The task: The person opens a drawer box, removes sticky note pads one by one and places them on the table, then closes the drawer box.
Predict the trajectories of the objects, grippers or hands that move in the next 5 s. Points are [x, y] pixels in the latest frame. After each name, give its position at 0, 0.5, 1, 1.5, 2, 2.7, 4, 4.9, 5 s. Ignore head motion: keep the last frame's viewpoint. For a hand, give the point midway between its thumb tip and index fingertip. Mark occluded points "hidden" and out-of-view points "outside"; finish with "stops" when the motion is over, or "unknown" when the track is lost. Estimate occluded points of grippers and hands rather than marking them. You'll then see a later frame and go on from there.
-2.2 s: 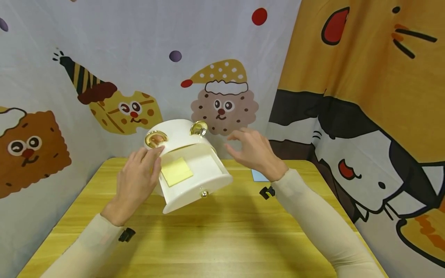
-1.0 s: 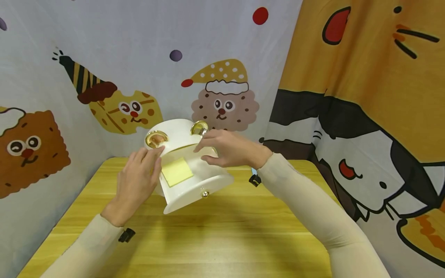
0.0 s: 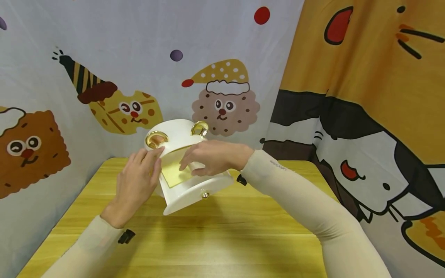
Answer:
yellow sticky note pad: [177, 172] [180, 173] [190, 170] [190, 171] [192, 170] [194, 171] [194, 171] [197, 167] [197, 167]

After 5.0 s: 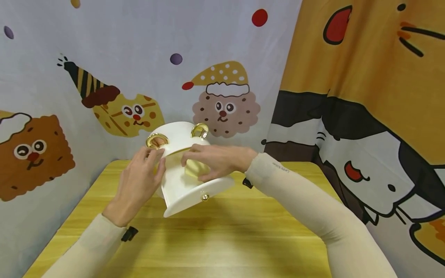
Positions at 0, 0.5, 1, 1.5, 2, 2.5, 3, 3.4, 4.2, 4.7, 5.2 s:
yellow sticky note pad: [196, 168] [198, 166] [201, 163] [205, 162] [212, 158] [215, 157] [221, 155] [226, 153] [241, 154] [247, 156] [251, 157]
right hand: [191, 174] [194, 172] [197, 168] [202, 166] [208, 163] [211, 160] [218, 159] [224, 158] [238, 159] [244, 159] [248, 159]

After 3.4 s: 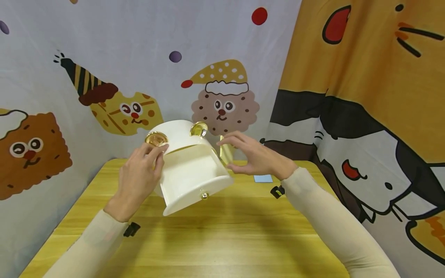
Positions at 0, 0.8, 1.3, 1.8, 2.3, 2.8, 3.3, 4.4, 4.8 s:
yellow sticky note pad: [226, 152] [241, 153] [246, 154] [250, 155] [255, 158] [259, 160] [265, 161] [270, 164] [273, 164]
right hand: [224, 157] [238, 158] [244, 158] [247, 158] [252, 159] [256, 161] [262, 162] [266, 163] [269, 164]

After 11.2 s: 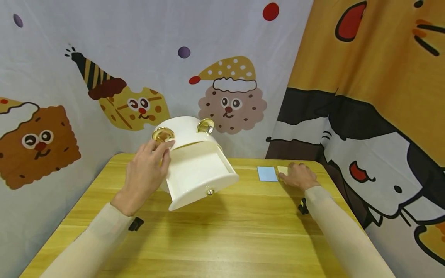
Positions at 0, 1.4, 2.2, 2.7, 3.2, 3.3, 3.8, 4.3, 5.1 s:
right hand: [286, 171] [283, 169] [271, 173] [255, 181] [241, 191] [236, 193] [222, 199] [215, 201] [210, 200]

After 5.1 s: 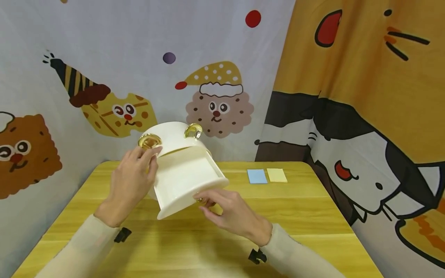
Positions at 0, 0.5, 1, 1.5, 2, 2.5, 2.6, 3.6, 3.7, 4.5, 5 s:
white drawer with gold knob: [188, 182] [188, 184] [189, 181] [187, 176] [185, 171] [180, 164] [180, 163] [181, 161] stops
right hand: [198, 205] [199, 205] [198, 199] [192, 193] [187, 187] [181, 178] [180, 176] [179, 172] [179, 172] [183, 178] [182, 181]

